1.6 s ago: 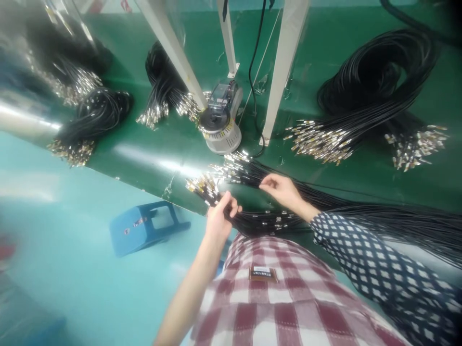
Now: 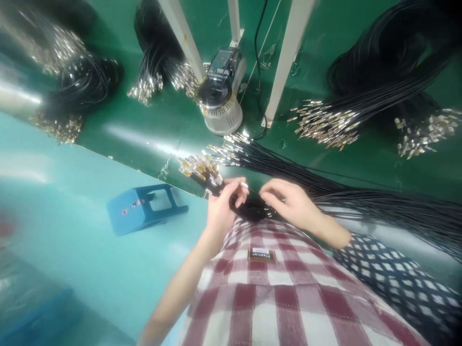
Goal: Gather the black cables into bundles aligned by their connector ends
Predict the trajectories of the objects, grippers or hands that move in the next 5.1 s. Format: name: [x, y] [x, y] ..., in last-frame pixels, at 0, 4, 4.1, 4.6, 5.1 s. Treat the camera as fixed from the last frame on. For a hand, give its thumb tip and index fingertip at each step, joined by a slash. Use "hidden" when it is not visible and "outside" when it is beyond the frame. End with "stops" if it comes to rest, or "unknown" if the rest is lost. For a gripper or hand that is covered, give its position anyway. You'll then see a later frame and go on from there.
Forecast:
left hand: [239, 182]/[243, 183] [226, 178]/[227, 196] [227, 176]/[228, 195] [237, 169]/[237, 166] [246, 179]/[246, 177]

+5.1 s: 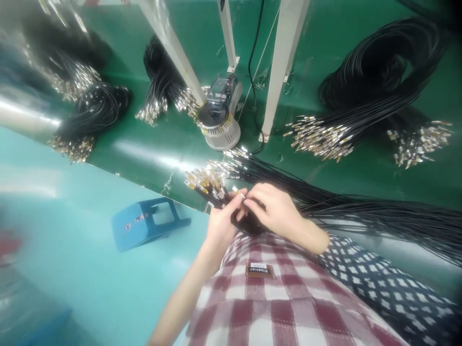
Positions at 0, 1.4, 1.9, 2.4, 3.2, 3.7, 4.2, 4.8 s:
bundle of black cables with metal connectors: [248, 224] [246, 221] [249, 227] [245, 228] [245, 225] [244, 225] [245, 214] [248, 231]
left hand: [242, 196]/[243, 194] [233, 191]/[234, 186] [222, 197]/[240, 199] [241, 200]/[238, 201] [239, 199]/[240, 196] [239, 198]/[242, 197] [230, 185]/[233, 201] [210, 192]/[211, 221]
right hand: [252, 204]/[252, 207] [265, 204]/[269, 205] [278, 234]/[285, 232] [247, 213]/[254, 217] [262, 217]/[263, 226] [242, 202]/[241, 213] [245, 229]/[247, 214] [259, 194]/[257, 197]

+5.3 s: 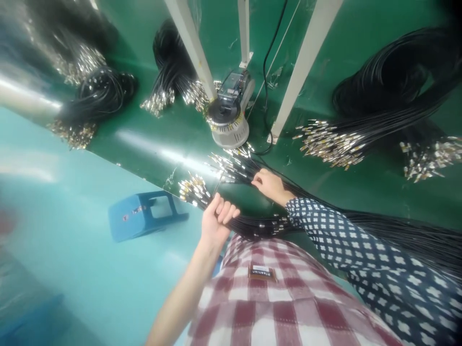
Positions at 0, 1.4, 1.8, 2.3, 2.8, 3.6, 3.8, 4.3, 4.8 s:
bundle of black cables with metal connectors: [248, 227] [249, 234] [246, 238] [251, 237] [254, 234] [249, 226] [247, 226] [254, 229] [257, 236]
left hand: [219, 193]/[215, 215] [236, 199]/[241, 191] [229, 208]/[232, 226] [239, 207]/[239, 205] [241, 202]/[242, 198] [233, 197]/[238, 204] [232, 195]/[232, 211] [242, 195]/[243, 189] [250, 206]/[250, 207]
right hand: [254, 182]/[255, 184] [257, 211]/[261, 223] [251, 198]/[252, 203] [265, 203]/[261, 204] [273, 217]/[275, 220] [250, 190]/[251, 197] [260, 185]/[262, 185] [286, 213]/[286, 215] [250, 210]/[255, 217]

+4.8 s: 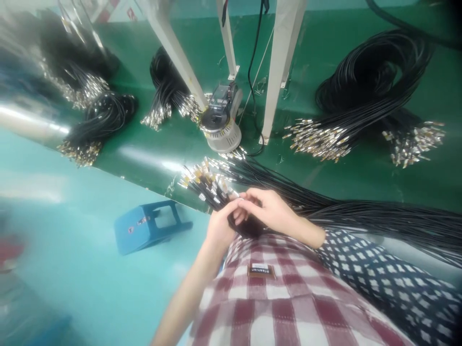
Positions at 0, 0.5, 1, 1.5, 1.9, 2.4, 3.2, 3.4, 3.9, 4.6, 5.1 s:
bundle of black cables with metal connectors: [250, 227] [249, 225] [244, 224] [244, 221] [248, 223] [247, 224] [241, 218] [242, 220] [247, 223] [246, 223] [243, 220]
left hand: [241, 200]/[242, 201] [236, 194]/[242, 195] [230, 194]/[234, 207] [227, 192]/[231, 192] [236, 197]/[239, 195] [234, 198]/[237, 197] [224, 192]/[224, 208] [225, 190]/[224, 207] [230, 193]/[233, 188] [238, 195]/[240, 193] [232, 195]/[230, 198]
right hand: [242, 204]/[248, 210] [288, 223]/[287, 220] [242, 198]/[247, 207] [262, 196]/[265, 196] [248, 206]/[253, 208] [280, 225]/[279, 225] [251, 183]/[252, 185] [245, 186]/[247, 184] [271, 204]/[264, 205] [269, 222]/[263, 224] [276, 221]/[277, 224]

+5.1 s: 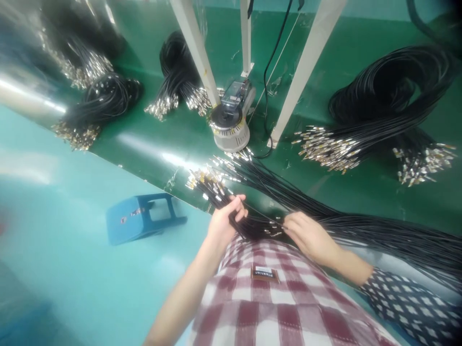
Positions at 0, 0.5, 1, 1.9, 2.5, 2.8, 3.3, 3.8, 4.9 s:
bundle of black cables with metal connectors: [250, 227] [249, 225] [253, 224] [255, 229] [251, 226] [254, 226] [259, 230] [259, 231] [250, 227]
left hand: [241, 199]/[238, 202] [231, 195]/[231, 203] [238, 191]/[238, 185] [244, 193]/[248, 194] [231, 194]/[230, 209] [236, 193]/[237, 205] [250, 197]/[251, 193] [247, 195]/[252, 197] [240, 192]/[246, 191]
right hand: [283, 230]/[282, 232] [254, 186]/[255, 186] [286, 220]/[289, 223] [290, 242]/[294, 257] [264, 188]/[267, 189] [275, 198]/[276, 200] [296, 229]/[295, 230] [274, 227]/[277, 224] [261, 215]/[265, 227]

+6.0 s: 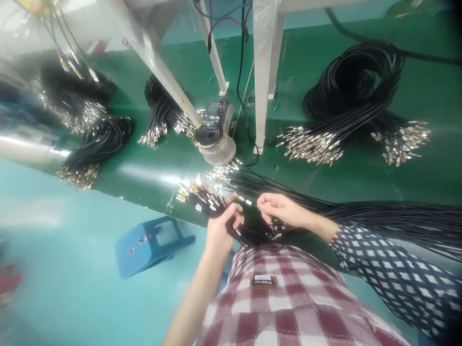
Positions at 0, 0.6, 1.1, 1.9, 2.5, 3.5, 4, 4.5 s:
bundle of black cables with metal connectors: [250, 234] [254, 236] [244, 241] [247, 233] [253, 240] [255, 240] [252, 238] [247, 232]
left hand: [237, 206]/[235, 199] [237, 207]/[233, 209] [230, 210]/[236, 208] [228, 205]/[229, 210] [239, 211]/[243, 214] [247, 219]/[248, 214] [237, 209]/[240, 201] [227, 207]/[230, 220]
right hand: [257, 206]/[260, 212] [288, 217]/[286, 215] [238, 217]/[240, 233] [264, 206]/[267, 208] [253, 227]/[257, 230] [266, 231]/[269, 238] [270, 229]/[275, 242] [288, 226]/[288, 229]

